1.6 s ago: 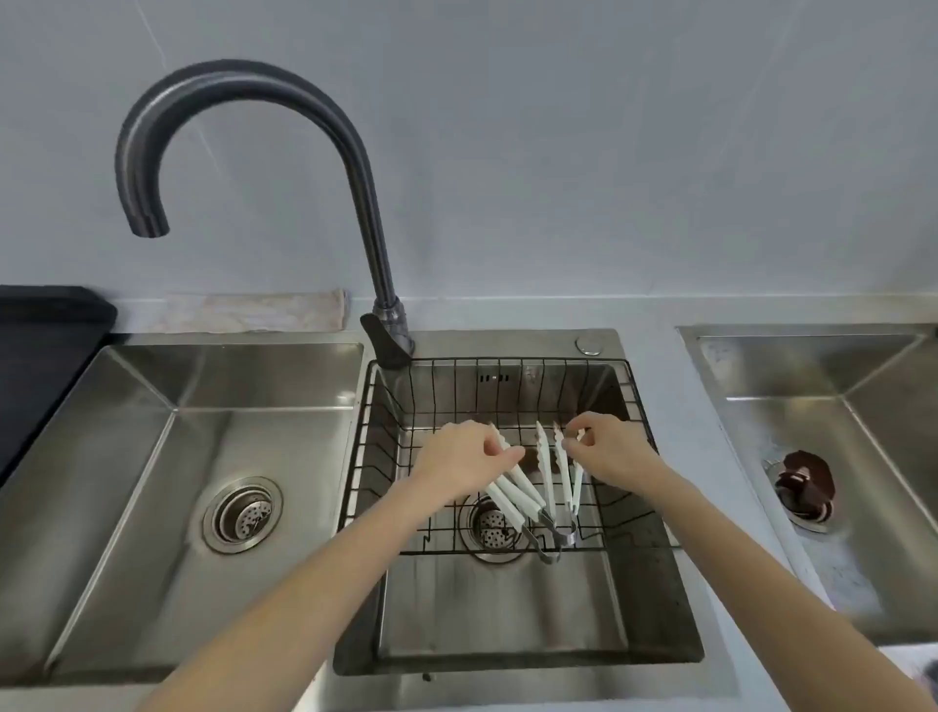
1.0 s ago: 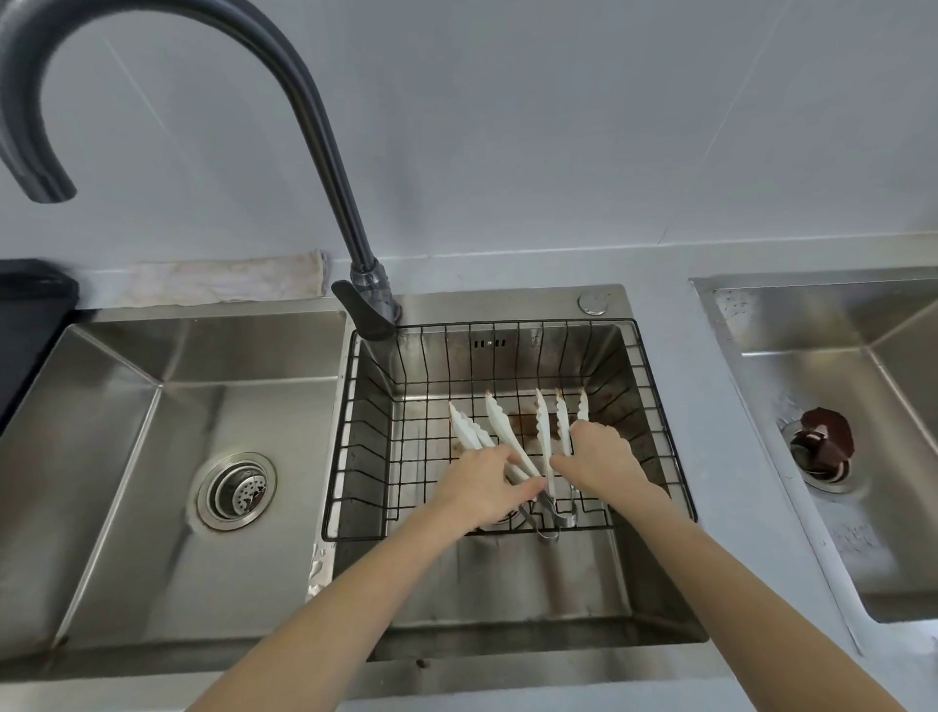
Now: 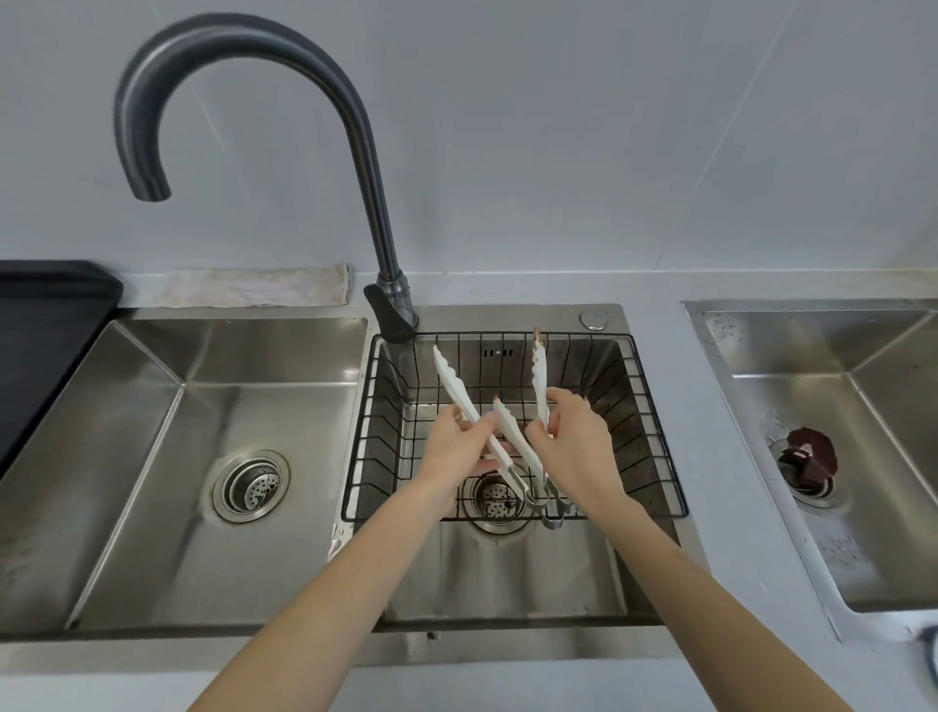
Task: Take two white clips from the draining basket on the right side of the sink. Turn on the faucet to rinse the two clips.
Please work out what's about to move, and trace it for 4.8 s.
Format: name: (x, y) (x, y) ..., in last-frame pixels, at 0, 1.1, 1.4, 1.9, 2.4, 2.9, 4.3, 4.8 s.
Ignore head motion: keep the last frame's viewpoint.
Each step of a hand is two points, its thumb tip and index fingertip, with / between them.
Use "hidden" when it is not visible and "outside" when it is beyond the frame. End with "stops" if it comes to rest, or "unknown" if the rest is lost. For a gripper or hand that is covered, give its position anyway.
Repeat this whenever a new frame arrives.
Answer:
white kitchen tongs: (509, 420) (226, 450) (182, 425) (170, 386) (178, 393) (161, 411) (184, 412) (168, 379)
dark metal faucet handle: (388, 314) (388, 314) (388, 314) (390, 306) (391, 316) (380, 316) (365, 319) (365, 319)
left hand: (496, 414)/(485, 410) (218, 445)/(223, 447) (173, 424)/(176, 419) (170, 391)/(167, 390) (167, 399)/(175, 403) (152, 420)/(161, 422) (182, 414)/(188, 412) (158, 375)/(147, 366)
right hand: (535, 414)/(538, 392) (269, 421)/(269, 446) (241, 401)/(255, 405) (357, 293)/(387, 278) (369, 309)/(383, 311) (355, 321)/(383, 303) (245, 335)/(240, 315) (275, 323)/(252, 329)

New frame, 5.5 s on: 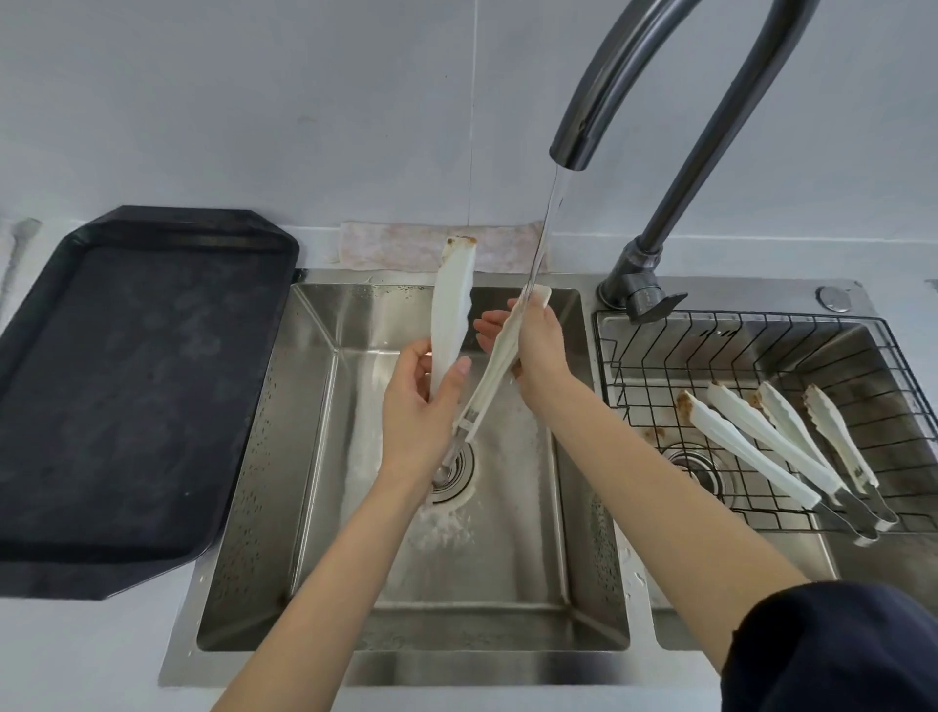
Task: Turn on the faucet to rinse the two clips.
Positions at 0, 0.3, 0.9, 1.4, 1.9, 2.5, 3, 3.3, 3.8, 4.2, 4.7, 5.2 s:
white kitchen tongs: (473, 360) (461, 340) (478, 366) (540, 396) (561, 381) (558, 371) (557, 397) (549, 406) (541, 409) (534, 404) (509, 351) (569, 356)
left hand: (461, 353)/(451, 337) (447, 344)/(442, 320) (440, 363)/(462, 371) (520, 394)/(523, 376) (518, 346)/(530, 349) (513, 314)/(526, 316) (509, 306)/(530, 304) (536, 288)/(548, 308) (516, 283)/(525, 304) (453, 319)/(467, 332) (497, 360)/(483, 333) (548, 352)/(551, 340)
right hand: (521, 299)/(500, 301) (513, 289)/(504, 261) (535, 243)/(498, 290) (574, 299)/(555, 322) (606, 277)/(591, 312) (599, 274)/(579, 304) (610, 338)/(584, 346) (566, 371)/(547, 382) (590, 357)/(555, 362) (578, 310)/(562, 310) (506, 260)/(513, 245) (590, 273)/(601, 245)

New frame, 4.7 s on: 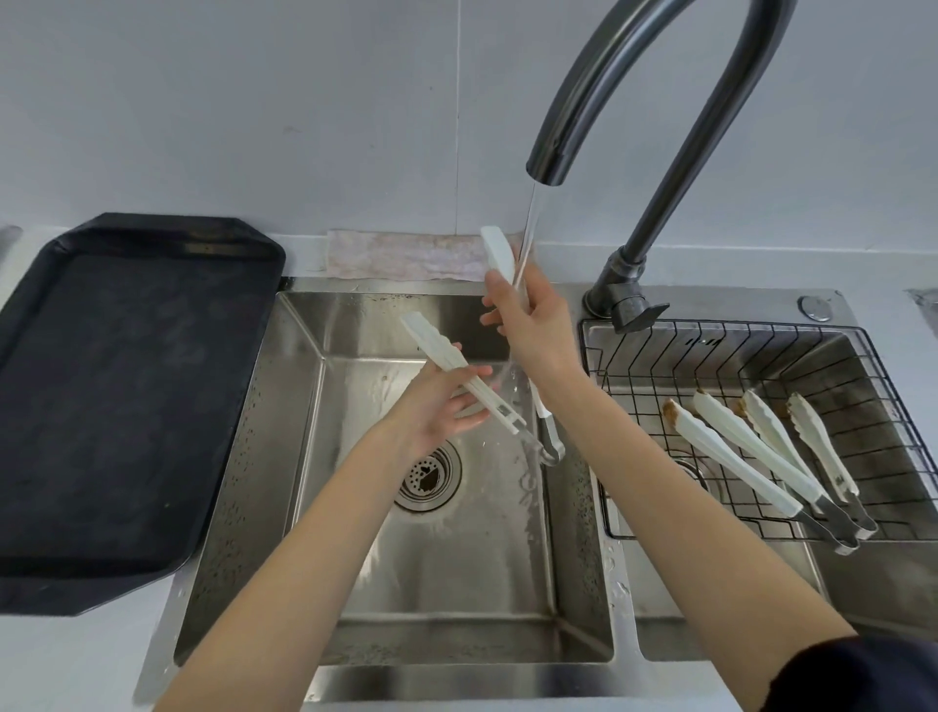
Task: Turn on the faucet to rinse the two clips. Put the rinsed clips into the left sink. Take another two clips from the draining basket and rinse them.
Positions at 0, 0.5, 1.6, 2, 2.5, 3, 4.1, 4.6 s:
white kitchen tongs: (495, 360) (554, 366) (473, 461) (476, 470) stops
white kitchen tongs: (794, 461) (794, 461) (794, 461) (794, 461) (794, 461) (794, 461) (791, 460) (807, 442)
left hand: (482, 369)/(468, 343) (532, 362)/(536, 350) (445, 434)/(447, 435) (453, 461)/(457, 446) (460, 439)/(453, 413) (570, 419)/(559, 365) (780, 467)/(762, 433) (812, 446)/(796, 404)
right hand: (489, 271)/(498, 256) (572, 284)/(583, 257) (496, 434)/(502, 427) (501, 454)/(497, 444) (495, 432)/(510, 396) (628, 415)/(629, 354) (820, 450)/(816, 417) (836, 441)/(833, 411)

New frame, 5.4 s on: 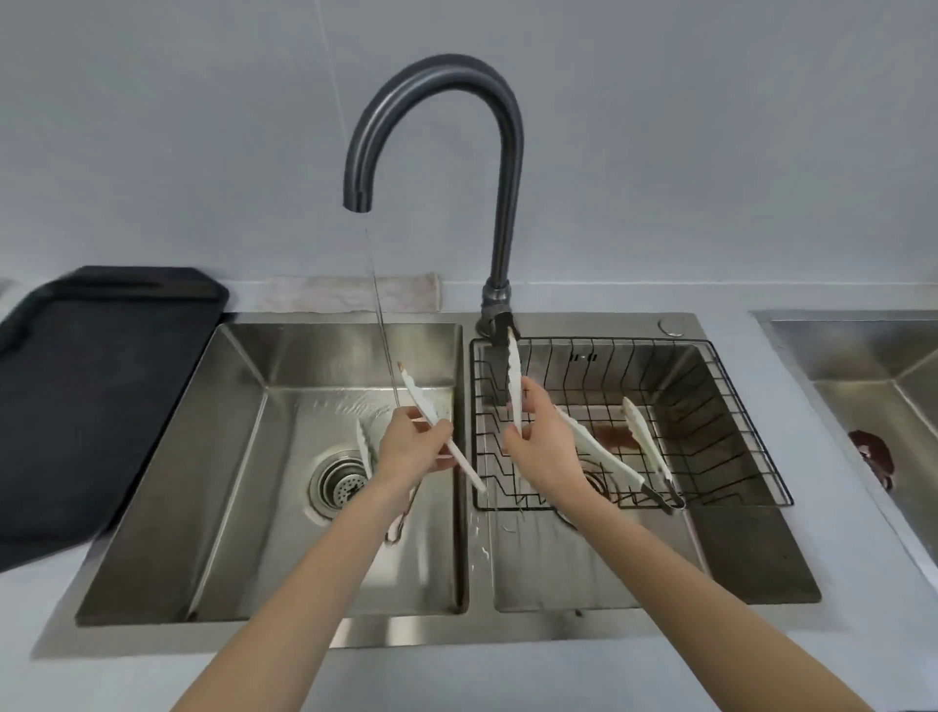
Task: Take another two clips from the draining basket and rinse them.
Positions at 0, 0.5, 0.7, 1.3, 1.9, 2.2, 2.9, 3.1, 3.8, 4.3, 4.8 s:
white kitchen tongs: (479, 421) (383, 428) (361, 414) (345, 390) (347, 427) (348, 422) (342, 416) (351, 408) (420, 402) (390, 412) (371, 414)
left hand: (446, 421)/(435, 410) (342, 412)/(322, 396) (330, 392)/(308, 373) (315, 350)/(301, 342) (306, 405)/(323, 417) (308, 399)/(325, 418) (310, 396)/(326, 408) (333, 392)/(350, 400) (393, 371)/(412, 376) (384, 353)/(387, 354) (391, 364)/(398, 360)
right hand: (504, 418)/(514, 372) (409, 390)/(410, 380) (391, 382)/(387, 375) (370, 360)/(363, 364) (397, 331)/(376, 355) (401, 342)/(376, 343) (385, 330)/(366, 321) (370, 336)/(353, 336) (430, 318)/(414, 340) (420, 376)/(437, 385) (374, 324)/(361, 341)

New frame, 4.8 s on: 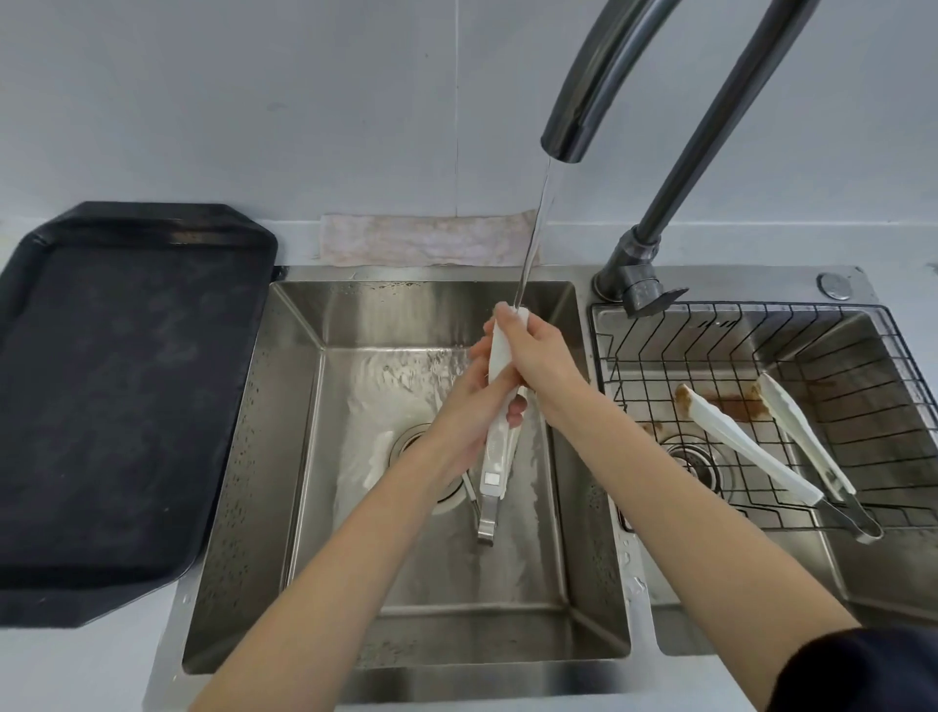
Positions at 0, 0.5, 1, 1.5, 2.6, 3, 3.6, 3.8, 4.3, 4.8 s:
white kitchen tongs: (498, 418) (489, 423) (478, 403) (519, 340) (465, 317) (488, 436) (489, 483) (486, 477) (487, 471) (490, 480)
left hand: (525, 358)/(537, 354) (518, 359)/(526, 368) (403, 312)/(436, 359) (452, 282)/(490, 291) (439, 288)/(434, 249) (455, 412)/(453, 400) (453, 458)/(455, 456) (452, 457)/(456, 450) (459, 434)/(447, 416) (537, 405)/(529, 366)
right hand: (498, 301)/(484, 326) (514, 287)/(473, 328) (530, 373)/(514, 372) (553, 324)/(557, 293) (499, 326)/(488, 304) (520, 420)/(517, 413) (521, 464)/(518, 466) (514, 465)/(515, 461) (508, 428)/(528, 413) (594, 406)/(596, 367)

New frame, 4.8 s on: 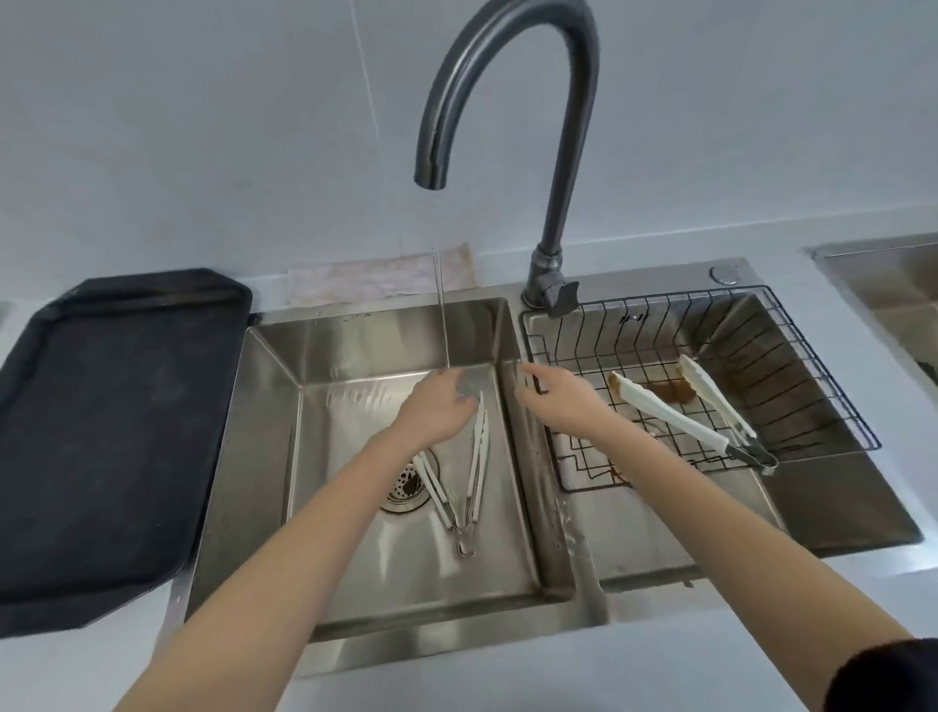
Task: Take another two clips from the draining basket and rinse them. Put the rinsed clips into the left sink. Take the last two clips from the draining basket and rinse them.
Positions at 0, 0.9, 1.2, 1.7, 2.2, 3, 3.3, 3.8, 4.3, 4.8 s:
white kitchen tongs: (699, 414) (692, 414) (685, 416) (687, 393) (592, 397) (435, 400) (421, 386) (407, 406) stops
left hand: (471, 390)/(466, 363) (678, 414)/(659, 391) (684, 416)/(667, 406) (686, 383)/(668, 363) (584, 403)/(535, 363) (419, 402)/(391, 368) (410, 386)/(384, 352) (382, 396)/(366, 368) (380, 415)/(400, 415) (376, 417)/(388, 409)
right hand: (514, 383)/(519, 355) (725, 400)/(721, 384) (716, 403)/(713, 396) (714, 389)/(703, 378) (630, 376)/(626, 358) (464, 375)/(456, 358) (444, 358)/(439, 344) (431, 330)/(420, 336) (434, 308)/(413, 318) (444, 298)/(431, 326)

